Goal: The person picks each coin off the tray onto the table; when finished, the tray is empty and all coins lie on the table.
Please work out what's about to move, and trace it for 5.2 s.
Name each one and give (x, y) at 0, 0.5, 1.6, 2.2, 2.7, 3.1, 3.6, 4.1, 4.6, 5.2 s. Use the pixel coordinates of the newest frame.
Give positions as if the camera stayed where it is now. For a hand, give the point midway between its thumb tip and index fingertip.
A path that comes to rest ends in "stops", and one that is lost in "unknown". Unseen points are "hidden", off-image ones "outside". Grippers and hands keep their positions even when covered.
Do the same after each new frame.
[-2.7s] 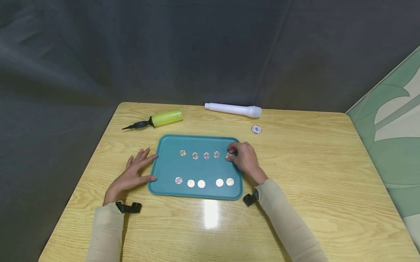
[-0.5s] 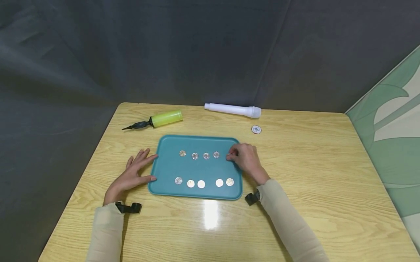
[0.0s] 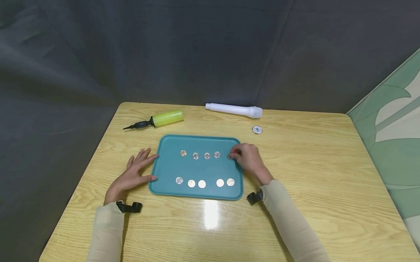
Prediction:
silver coin: (230, 156) (234, 154) (255, 150) (258, 150) (255, 150) stops
right hand: (234, 154) (239, 152) (262, 148) (266, 148) (262, 148) (260, 148) (261, 148) (262, 147) (261, 144) (243, 146)

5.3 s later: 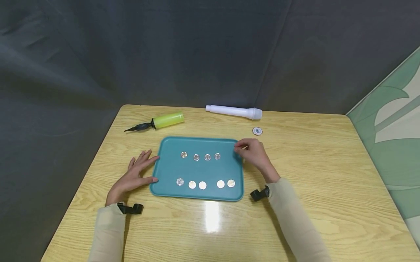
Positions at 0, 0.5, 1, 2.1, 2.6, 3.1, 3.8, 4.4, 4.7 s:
right hand: (240, 148) (228, 151) (222, 154) stops

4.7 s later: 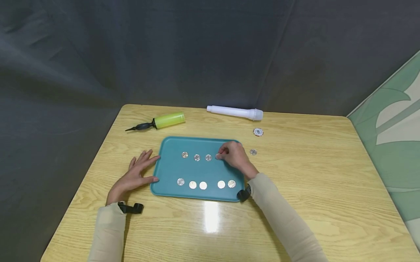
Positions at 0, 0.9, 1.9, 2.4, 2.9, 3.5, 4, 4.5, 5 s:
silver coin: (219, 156) (224, 154) (241, 150) (256, 149) (264, 152) stops
right hand: (222, 156) (230, 152) (249, 147) (263, 147) (272, 150) stops

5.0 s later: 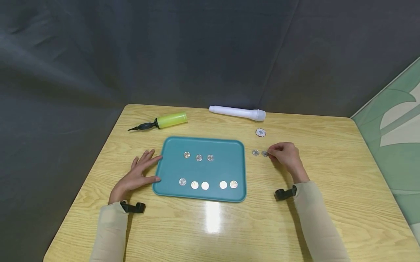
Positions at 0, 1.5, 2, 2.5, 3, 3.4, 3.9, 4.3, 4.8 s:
right hand: (274, 151) (229, 146) (219, 152) (213, 156) (214, 156) (214, 157) (215, 159) (216, 158) (219, 156)

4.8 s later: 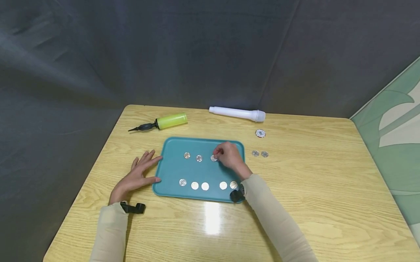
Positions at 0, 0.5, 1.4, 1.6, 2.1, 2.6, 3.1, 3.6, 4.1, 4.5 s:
silver coin: (214, 158) (216, 157) (231, 154) (235, 154) (247, 152) (261, 151) (272, 152) (276, 154) stops
right hand: (219, 156) (222, 155) (237, 151) (241, 151) (255, 150) (269, 150) (280, 151) (284, 153) stops

